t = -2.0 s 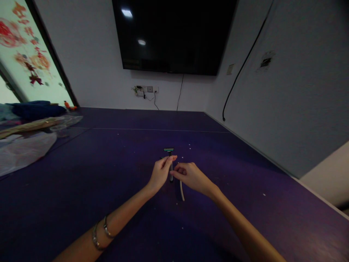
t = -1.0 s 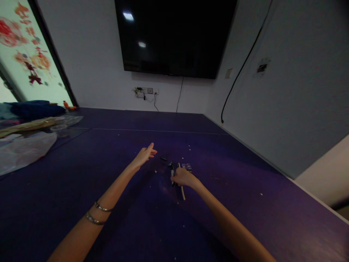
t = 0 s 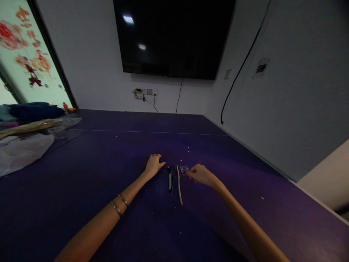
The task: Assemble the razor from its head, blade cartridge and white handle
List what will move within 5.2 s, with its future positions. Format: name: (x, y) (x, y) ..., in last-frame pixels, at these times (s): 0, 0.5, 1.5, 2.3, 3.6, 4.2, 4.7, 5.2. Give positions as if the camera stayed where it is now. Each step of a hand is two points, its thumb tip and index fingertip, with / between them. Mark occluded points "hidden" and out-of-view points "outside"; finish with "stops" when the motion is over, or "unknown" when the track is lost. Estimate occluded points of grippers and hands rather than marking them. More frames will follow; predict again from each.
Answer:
green razor blade cartridge: (161, 160) (162, 160) (177, 165) (181, 165) (187, 163) (186, 169) stops
left hand: (165, 162)/(163, 158) (164, 162)/(163, 158) (178, 171)/(183, 160) (176, 168)/(180, 164) (180, 168)/(180, 162) (184, 175)/(185, 163) stops
right hand: (187, 172)/(190, 180) (188, 172)/(190, 179) (181, 165)/(179, 161) (182, 167)/(182, 162) (192, 165)/(190, 164) (190, 169)/(188, 168) stops

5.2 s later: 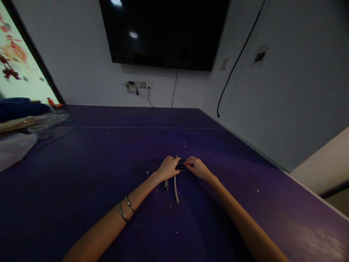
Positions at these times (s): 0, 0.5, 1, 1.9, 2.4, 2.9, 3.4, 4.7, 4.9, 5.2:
black and silver razor handle: (166, 183) (166, 183) (165, 180) (164, 171) (176, 168) (204, 170) (222, 171) (224, 174) stops
long curved white handle: (175, 183) (175, 183) (175, 183) (175, 183) (175, 183) (174, 180) (175, 181) (208, 171) (230, 165) (233, 173)
left hand: (180, 171)/(182, 160) (180, 169)/(181, 157) (167, 166)/(164, 168) (168, 176)/(164, 177) (179, 173)/(174, 173) (176, 180)/(171, 182) (177, 179)/(173, 181) (191, 174)/(186, 174) (181, 171)/(179, 165) (179, 171)/(176, 158)
right hand: (186, 164)/(183, 166) (187, 163)/(183, 161) (189, 159)/(187, 159) (179, 161)/(179, 160) (177, 162)/(178, 160) unknown

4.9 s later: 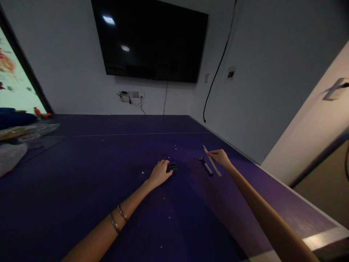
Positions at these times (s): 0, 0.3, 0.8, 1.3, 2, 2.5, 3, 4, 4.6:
long curved white handle: (212, 161) (216, 168) (214, 168) (208, 168) stops
clear blade cartridge case: (172, 167) (172, 167) (173, 166) (182, 166) (213, 160) (219, 164) (219, 165) (216, 164) (216, 164)
left hand: (172, 170)/(171, 166) (171, 171)/(169, 160) (172, 170)/(172, 160) (181, 171)/(180, 159) (170, 168)/(170, 160) (163, 168)/(164, 162) (162, 168)/(164, 163) (139, 167)/(140, 162) (139, 168)/(140, 163)
right hand: (207, 154)/(206, 156) (211, 161)/(212, 165) (210, 162)/(211, 165) (193, 167)/(189, 156) (217, 165)/(210, 157) (225, 169)/(216, 162) (225, 168)/(217, 160) (179, 167)/(180, 161) (181, 166)/(180, 161)

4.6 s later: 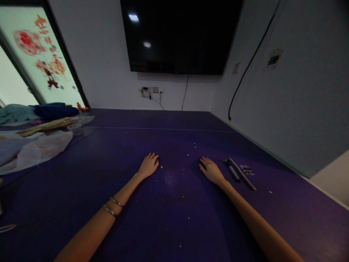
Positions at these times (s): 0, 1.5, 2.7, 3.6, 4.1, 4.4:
black and silver razor handle: (233, 171) (231, 166) (179, 169) (176, 169) stops
left hand: (157, 161)/(158, 156) (157, 159)/(159, 156) (181, 162)/(178, 168) (180, 164)/(174, 167) (176, 171)/(172, 174) (178, 169)/(173, 171)
right hand: (200, 165)/(200, 159) (233, 170)/(231, 172) (202, 168)/(203, 171) (237, 173)/(234, 173) (243, 174)/(245, 174) (240, 173)/(244, 177)

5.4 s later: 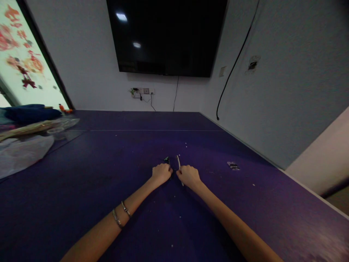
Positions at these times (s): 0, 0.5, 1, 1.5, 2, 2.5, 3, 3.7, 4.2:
clear blade cartridge case: (233, 166) (233, 166) (233, 166) (233, 166) (233, 166) (233, 165) (233, 164) (224, 162) (186, 164)
left hand: (171, 169)/(168, 171) (171, 169)/(168, 171) (171, 169)/(169, 171) (171, 169)/(169, 171) (172, 168)/(169, 171) (157, 157)/(156, 162) (157, 159)/(156, 164) stops
right hand: (180, 170)/(182, 173) (177, 171)/(180, 173) (177, 171)/(179, 173) (176, 171)/(179, 173) (174, 170)/(179, 173) (219, 164)/(214, 158) (238, 169)/(229, 160) (225, 164)/(220, 155) (189, 169)/(182, 157)

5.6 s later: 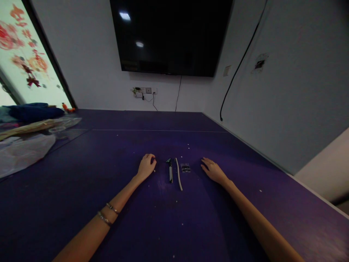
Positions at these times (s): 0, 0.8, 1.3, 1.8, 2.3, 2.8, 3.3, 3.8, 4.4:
black and silver razor handle: (171, 172) (171, 172) (171, 172) (171, 172) (171, 172) (171, 172) (167, 168) (154, 162) (155, 161)
left hand: (154, 160)/(155, 158) (151, 162)/(148, 156) (151, 161)/(148, 156) unknown

